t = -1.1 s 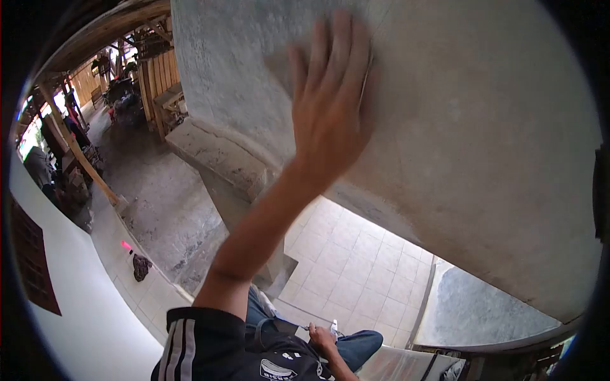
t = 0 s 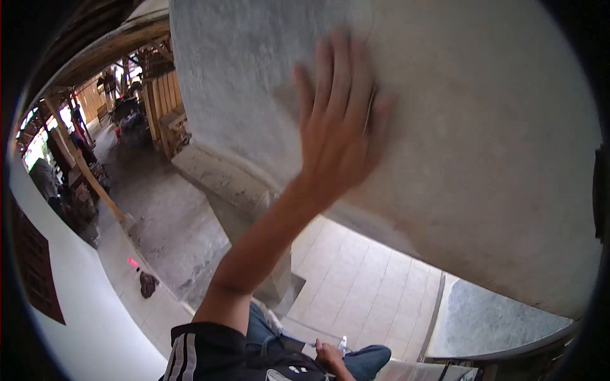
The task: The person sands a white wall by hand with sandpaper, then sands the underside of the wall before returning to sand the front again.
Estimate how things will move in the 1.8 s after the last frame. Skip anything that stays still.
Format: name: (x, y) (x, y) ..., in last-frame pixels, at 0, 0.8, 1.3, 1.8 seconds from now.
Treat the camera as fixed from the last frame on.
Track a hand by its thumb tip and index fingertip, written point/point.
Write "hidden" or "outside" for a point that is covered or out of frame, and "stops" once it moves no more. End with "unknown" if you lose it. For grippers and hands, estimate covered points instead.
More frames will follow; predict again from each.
gray-brown sandpaper sheet: (326, 98) (336, 87) (337, 111) (323, 259)
left hand: (392, 104)/(365, 45) (402, 109)/(386, 47) (387, 127)/(379, 70) (328, 271)/(334, 243)
right hand: (318, 341)/(322, 348) (317, 341)/(320, 348) (318, 347)/(319, 344) (335, 320)/(331, 317)

